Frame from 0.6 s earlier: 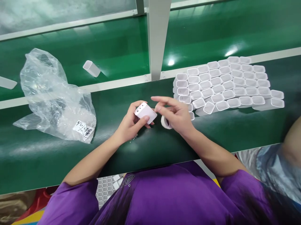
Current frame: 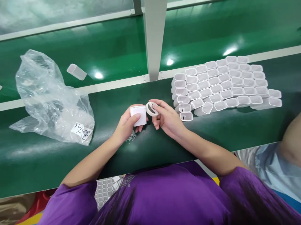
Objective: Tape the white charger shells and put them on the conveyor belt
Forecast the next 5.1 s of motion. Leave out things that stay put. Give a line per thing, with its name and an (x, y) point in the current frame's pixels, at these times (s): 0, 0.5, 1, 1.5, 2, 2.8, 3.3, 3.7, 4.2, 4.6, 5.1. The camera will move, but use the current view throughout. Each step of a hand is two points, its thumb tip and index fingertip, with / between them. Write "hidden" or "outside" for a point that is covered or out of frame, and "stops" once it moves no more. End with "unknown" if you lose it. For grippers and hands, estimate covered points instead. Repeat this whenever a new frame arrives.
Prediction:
white charger shell: (138, 116) (142, 120) (143, 124) (144, 122) (143, 122) (108, 64) (47, 80) stops
white tape roll: (152, 109) (159, 115) (157, 120) (159, 115) (154, 118) (151, 119) (144, 132) (149, 124) (140, 133) (146, 128) (158, 119)
white charger shell: (181, 92) (181, 92) (181, 92) (181, 92) (181, 92) (181, 92) (181, 92) (157, 85) (123, 97) (129, 101) (134, 122)
left hand: (142, 112)/(144, 107) (145, 119)/(147, 113) (150, 126)/(143, 116) (146, 120)/(148, 114) (149, 121)/(141, 114) (114, 56)/(100, 56) (166, 95)/(172, 88) (155, 90)/(152, 88) (117, 99)/(118, 90) (126, 108)/(126, 93) (137, 107)/(142, 110)
right hand: (152, 101)/(150, 101) (157, 108)/(152, 108) (156, 116)/(151, 115) (159, 108)/(153, 108) (154, 114)/(149, 111) (141, 113)/(146, 119) (135, 131)/(139, 134) (139, 125)/(140, 127) (136, 133)/(134, 133) (138, 131)/(138, 131) (149, 107)/(150, 108)

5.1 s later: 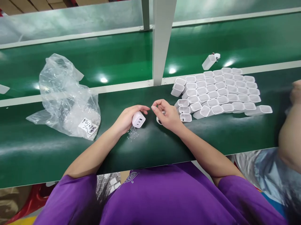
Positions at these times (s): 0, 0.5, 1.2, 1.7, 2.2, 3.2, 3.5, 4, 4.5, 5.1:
white charger shell: (138, 119) (141, 123) (143, 108) (146, 115) (146, 115) (146, 116) (145, 116) (145, 114) (145, 111) (147, 112)
left hand: (142, 106)/(146, 110) (146, 109)/(150, 113) (142, 102)/(144, 101) (150, 116)/(147, 105) (153, 119)/(147, 108) (150, 117)/(149, 110) (149, 116)/(150, 108) (144, 108)/(150, 107) (145, 106)/(148, 104) (150, 117)/(149, 103)
right hand: (153, 107)/(153, 108) (151, 109)/(150, 110) (151, 107)/(152, 111) (154, 107)/(151, 109) (153, 111)/(149, 111) (151, 114)/(145, 115) (150, 115)/(145, 115) (151, 114)/(146, 112) (149, 116)/(148, 117) (153, 107)/(152, 108)

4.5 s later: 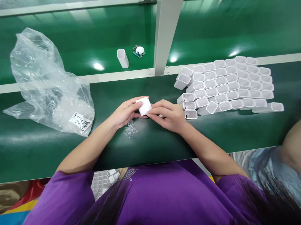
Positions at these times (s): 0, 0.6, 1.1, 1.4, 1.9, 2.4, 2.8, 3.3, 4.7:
white tape roll: (164, 115) (166, 117) (166, 116) (165, 117) (163, 119) (161, 125) (167, 112) (157, 109) (158, 115)
white charger shell: (144, 106) (147, 107) (147, 107) (146, 106) (145, 107) (141, 103) (141, 106) (138, 107) (145, 117)
left hand: (145, 101)/(148, 98) (150, 113)/(149, 97) (150, 113)/(148, 97) (151, 115)/(148, 97) (152, 115)/(146, 98) (150, 111)/(142, 93) (139, 100)/(143, 95) (140, 101)/(140, 98) (149, 117)/(144, 110)
right hand: (149, 113)/(148, 114) (154, 103)/(153, 104) (155, 102)/(152, 103) (156, 103)/(151, 104) (155, 106)/(149, 103) (151, 109)/(144, 99) (170, 84)/(156, 98) (152, 101)/(152, 104) (153, 112)/(151, 110)

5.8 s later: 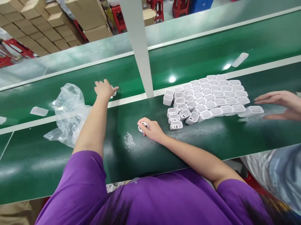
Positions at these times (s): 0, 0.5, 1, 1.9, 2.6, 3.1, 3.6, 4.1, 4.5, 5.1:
white tape roll: (143, 127) (143, 133) (142, 136) hidden (147, 120) (154, 117) (154, 118) (154, 121) stops
white charger shell: (114, 93) (99, 95) stops
white charger shell: (168, 99) (168, 99) (124, 101) (122, 106) (130, 111) (137, 118) (136, 119) (140, 121) stops
left hand: (119, 87)/(112, 86) (171, 101)/(166, 92) (122, 103)/(124, 99) (125, 106)/(124, 104) (131, 109)/(133, 107) (140, 118)/(139, 113) (140, 120)/(138, 114) (144, 123)/(142, 116) (145, 124)/(144, 112) (147, 127)/(144, 113)
right hand: (138, 124)/(137, 126) (134, 133)/(140, 138) (137, 136)/(133, 135) (128, 132)/(131, 133) (138, 120)/(139, 121) (147, 113)/(147, 114) (145, 114)/(144, 115) (146, 116)/(142, 118) stops

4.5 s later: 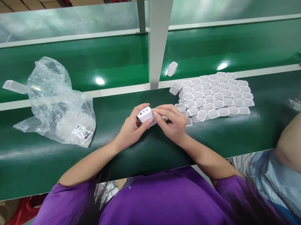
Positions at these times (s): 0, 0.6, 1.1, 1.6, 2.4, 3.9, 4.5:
white tape roll: (164, 118) (167, 119) (167, 120) (164, 122) (160, 124) (152, 121) (148, 120)
white charger shell: (147, 116) (149, 116) (149, 117) (146, 115) (142, 123) (117, 93) (96, 71)
left hand: (152, 120)/(150, 105) (155, 123)/(151, 107) (156, 125)/(151, 108) (153, 122)/(149, 104) (145, 115)/(149, 114) (128, 94)/(123, 86) (139, 81)/(132, 85)
right hand: (157, 111)/(151, 112) (159, 111)/(153, 113) (159, 112)/(155, 114) (156, 114)/(149, 111) (148, 116)/(146, 113) (145, 112)/(143, 115) (141, 117)/(139, 120)

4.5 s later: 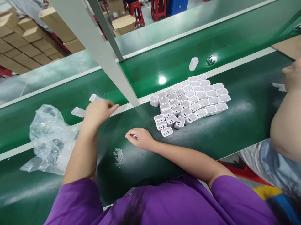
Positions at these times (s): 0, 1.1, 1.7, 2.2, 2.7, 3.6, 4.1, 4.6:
white tape roll: (134, 136) hidden hidden (141, 131) (140, 137) (138, 138) (137, 138) (139, 135)
white charger shell: (154, 101) (109, 115) (117, 123) (124, 130) (124, 130) (130, 130) stops
left hand: (118, 104)/(113, 109) (113, 120)/(110, 112) (118, 127)/(118, 115) (127, 132)/(126, 122) (128, 130)/(123, 124) (134, 134)/(132, 123) (135, 135)/(133, 124) (132, 133)/(131, 122)
right hand: (127, 136)/(125, 138) (122, 153)/(124, 152) (128, 144)/(129, 145) (132, 123)/(134, 124) (131, 125)/(131, 126) (133, 127)/(129, 128) (133, 128)/(128, 129) (133, 129)/(125, 128)

